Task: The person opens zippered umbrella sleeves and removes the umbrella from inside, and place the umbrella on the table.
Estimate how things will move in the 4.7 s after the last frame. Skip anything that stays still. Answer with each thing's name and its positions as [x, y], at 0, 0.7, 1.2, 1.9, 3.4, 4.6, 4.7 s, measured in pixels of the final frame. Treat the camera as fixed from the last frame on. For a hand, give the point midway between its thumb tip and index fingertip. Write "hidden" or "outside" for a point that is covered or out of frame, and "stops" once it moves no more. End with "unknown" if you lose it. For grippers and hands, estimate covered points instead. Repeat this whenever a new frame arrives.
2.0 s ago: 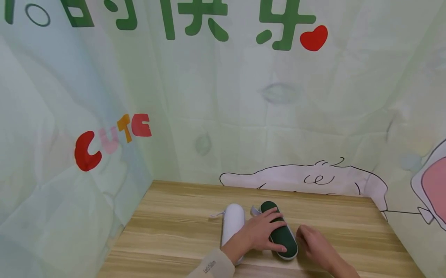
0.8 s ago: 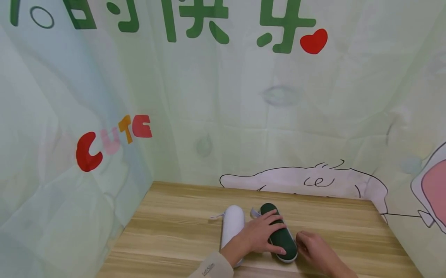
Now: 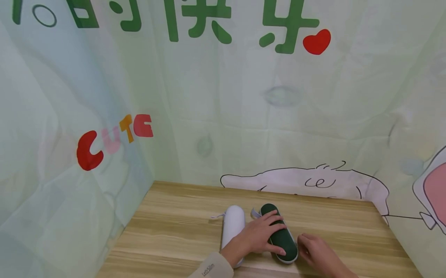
right hand: [290, 247] [291, 251] [292, 256] [291, 261] [285, 268] [280, 268] [281, 268]

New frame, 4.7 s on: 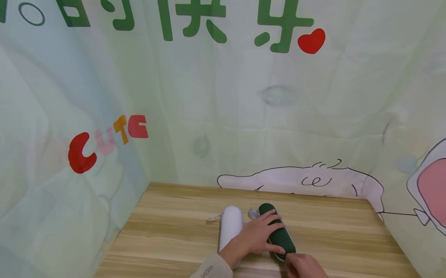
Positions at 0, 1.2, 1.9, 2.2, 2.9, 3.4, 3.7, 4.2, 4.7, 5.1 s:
left hand: [277, 236] [265, 229] stops
right hand: [278, 268] [302, 245] [302, 241] [302, 242] [302, 246] [297, 248] [297, 248] [292, 249] stops

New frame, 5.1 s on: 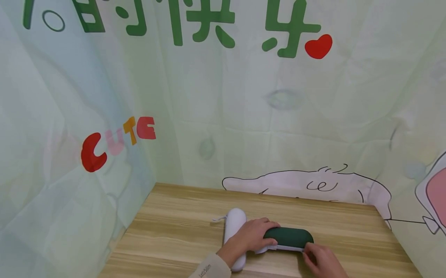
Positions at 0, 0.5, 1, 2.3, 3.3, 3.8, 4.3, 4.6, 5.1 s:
right hand: [292, 253] [290, 253] [289, 254] [280, 253] [274, 253] [271, 252] [270, 251] [270, 252] [276, 249]

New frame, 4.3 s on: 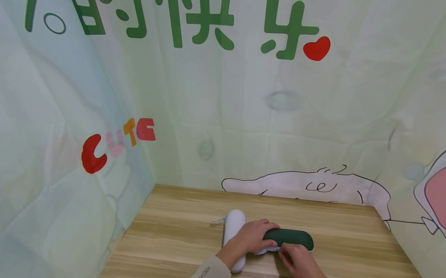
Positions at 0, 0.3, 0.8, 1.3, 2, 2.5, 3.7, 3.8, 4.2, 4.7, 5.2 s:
left hand: [269, 234] [269, 234] [269, 234] [265, 233] [264, 229] [261, 221] [271, 230] [271, 230] [272, 230] [278, 234] [281, 235]
right hand: [269, 253] [269, 253] [275, 251] [285, 233] [286, 233] [287, 243] [274, 245] [275, 245] [276, 242] [284, 234] [282, 236]

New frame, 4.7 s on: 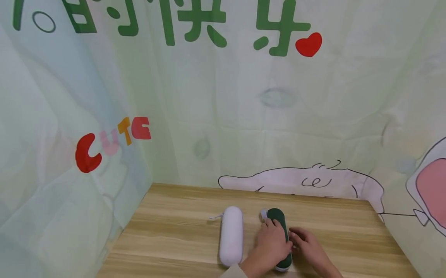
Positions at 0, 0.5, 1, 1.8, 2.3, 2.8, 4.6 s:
left hand: [274, 229] [277, 230] [276, 231] [273, 226] [271, 224] [265, 221] [250, 229]
right hand: [281, 229] [278, 231] [277, 230] [277, 230] [278, 232] [280, 232] [294, 231]

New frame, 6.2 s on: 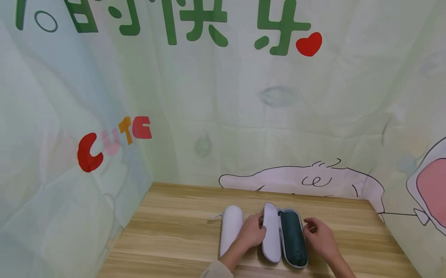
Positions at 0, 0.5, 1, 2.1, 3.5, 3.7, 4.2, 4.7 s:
dark green folded umbrella: [293, 238] [291, 239] [293, 239] [289, 237] [292, 229] [292, 228] [301, 226] [301, 226]
right hand: [294, 223] [283, 222] [282, 226] [283, 228] [286, 219] [287, 219] [294, 216] [293, 215]

